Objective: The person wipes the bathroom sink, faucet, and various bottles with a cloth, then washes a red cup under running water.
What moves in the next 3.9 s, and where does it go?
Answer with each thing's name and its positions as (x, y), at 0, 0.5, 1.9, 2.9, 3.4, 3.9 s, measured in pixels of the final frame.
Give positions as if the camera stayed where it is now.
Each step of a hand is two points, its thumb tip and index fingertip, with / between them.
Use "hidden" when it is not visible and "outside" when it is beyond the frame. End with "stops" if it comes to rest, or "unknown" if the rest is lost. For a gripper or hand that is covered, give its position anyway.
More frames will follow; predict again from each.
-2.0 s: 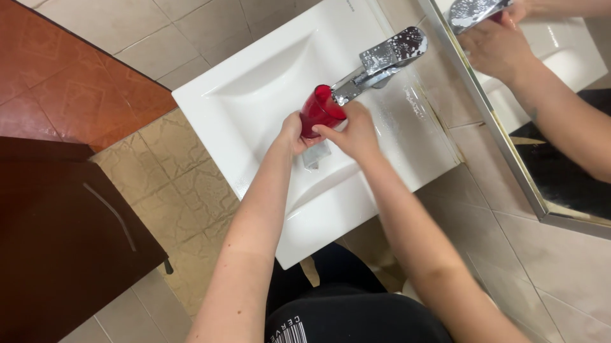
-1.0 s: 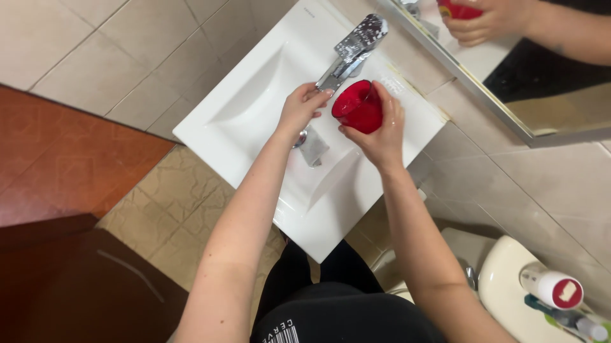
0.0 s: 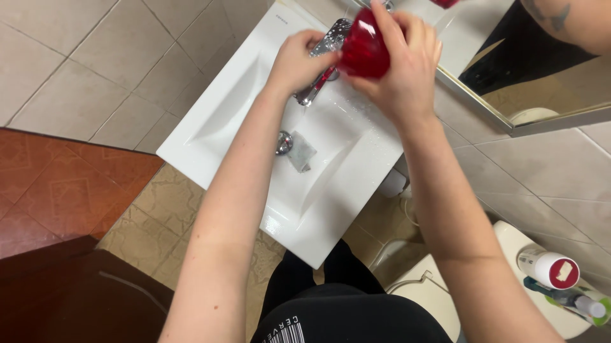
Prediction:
red translucent cup: (365, 46) (367, 82) (325, 102) (362, 81) (323, 105) (314, 108)
left hand: (337, 55)/(331, 48) (330, 34)/(328, 58) (301, 48)/(314, 57) (330, 10)/(345, 15) (313, 74)/(310, 88) (277, 35)/(275, 12)
right hand: (343, 73)/(375, 4) (347, 105)/(388, 55) (309, 121)/(338, 82) (344, 103)/(383, 57) (304, 129)/(340, 81) (298, 128)/(329, 87)

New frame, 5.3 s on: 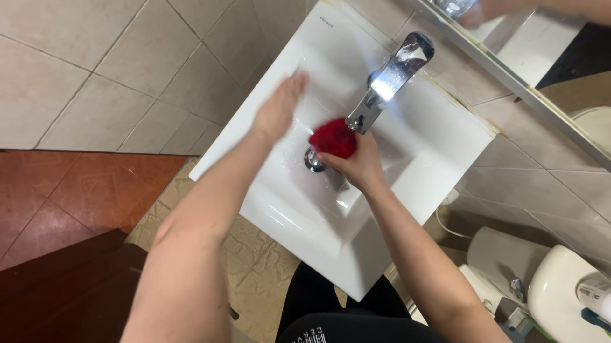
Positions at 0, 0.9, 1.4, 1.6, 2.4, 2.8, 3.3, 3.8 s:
red translucent cup: (334, 139) (325, 144) (352, 131) (325, 152) (349, 134) (350, 151) (355, 158) (343, 140)
left hand: (294, 102)/(307, 81) (298, 150)/(294, 116) (281, 168)/(269, 134) (275, 167)/(270, 135) (344, 203)/(314, 181) (352, 202)/(317, 175) (328, 173)/(324, 172) (299, 78)/(300, 44)
right hand: (318, 157)/(347, 122) (305, 162)/(337, 123) (334, 155)/(369, 113) (310, 172)/(336, 131) (334, 147)/(360, 111) (341, 175)/(356, 128) (337, 177)/(362, 127) (330, 153)/(348, 123)

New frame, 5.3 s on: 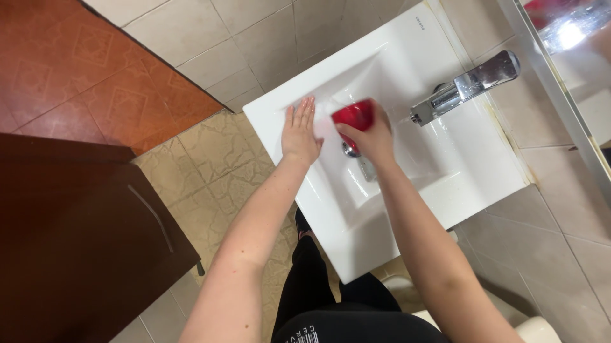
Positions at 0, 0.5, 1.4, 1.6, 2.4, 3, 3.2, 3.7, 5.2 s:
red translucent cup: (354, 120) (402, 122) (486, 119) (470, 138) (414, 130) (420, 133) (421, 133) (424, 133) (468, 152)
left hand: (323, 138)/(312, 107) (345, 158)/(325, 130) (440, 106)/(446, 104) (448, 97)/(443, 110) (466, 74)/(452, 83) (484, 84)/(471, 96) (488, 67)/(472, 91) (476, 86)/(476, 92) (428, 79)/(442, 72)
right hand: (337, 128)/(371, 99) (379, 137)/(424, 107) (448, 137)/(522, 91) (434, 150)/(499, 116) (387, 134)/(430, 113) (396, 144)/(439, 119) (396, 143)/(439, 119) (399, 145)/(442, 119) (448, 159)/(490, 140)

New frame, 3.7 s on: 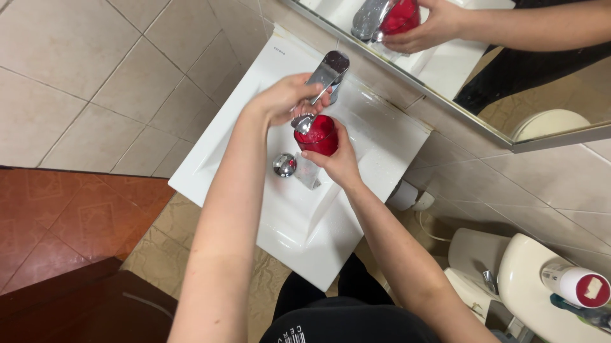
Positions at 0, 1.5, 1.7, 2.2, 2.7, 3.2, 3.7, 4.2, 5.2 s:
red translucent cup: (317, 136) (351, 137) (336, 147) (335, 147) (319, 159) (323, 161) (302, 164) (303, 168) (301, 174)
left hand: (323, 87)/(329, 90) (307, 90)/(318, 79) (312, 99)/(321, 70) (296, 80)/(278, 54) (338, 179)/(309, 147) (339, 176)/(303, 148) (310, 182)/(298, 145) (320, 181)/(281, 157) (321, 185)/(281, 163)
right hand: (300, 156)/(328, 118) (336, 151)/(365, 119) (322, 163)/(351, 130) (321, 164)/(350, 129) (340, 166)/(345, 142) (345, 151)/(354, 129) (296, 135)/(287, 139) (305, 144)/(297, 143) (345, 179)/(340, 155)

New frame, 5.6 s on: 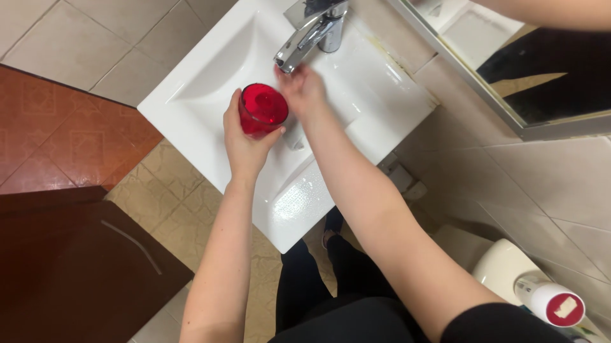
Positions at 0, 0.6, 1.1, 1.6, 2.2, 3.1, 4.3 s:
red translucent cup: (263, 110) (273, 100) (256, 98) (246, 93) (241, 81) (281, 85) (291, 99)
left hand: (282, 129)/(237, 90) (287, 123)/(253, 77) (274, 121)/(234, 76) (263, 121)/(224, 69) (256, 110)/(224, 56) (282, 106)/(272, 64) (277, 167)/(270, 156)
right hand: (301, 60)/(291, 53) (338, 168)/(334, 128) (262, 155)/(269, 157) (311, 120)/(320, 126) (296, 94)/(289, 94) (272, 104)/(284, 68) (276, 105)/(294, 83)

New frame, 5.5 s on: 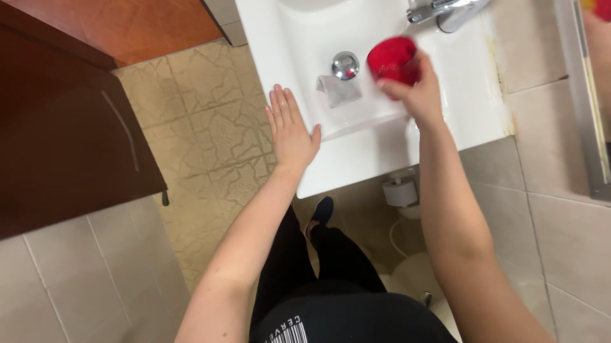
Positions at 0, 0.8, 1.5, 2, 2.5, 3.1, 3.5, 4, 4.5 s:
red translucent cup: (393, 65) (404, 45) (370, 65) (344, 54) (404, 37) (303, 16) (376, 35) (398, 24) outside
left hand: (319, 126)/(288, 91) (356, 55)/(365, 50) (326, 70)/(332, 54) (309, 63)/(290, 23) (342, 91)/(329, 74) (284, 25)/outside (300, 55)/(280, 9) (318, 67)/(305, 29) outside
right hand: (378, 88)/(402, 50) (379, 47)/(419, 33) (346, 83)/(386, 48) (322, 76)/(361, 35) (387, 36)/(420, 25) (285, 38)/outside (355, 29)/(389, 24) (375, 27)/(420, 22) outside

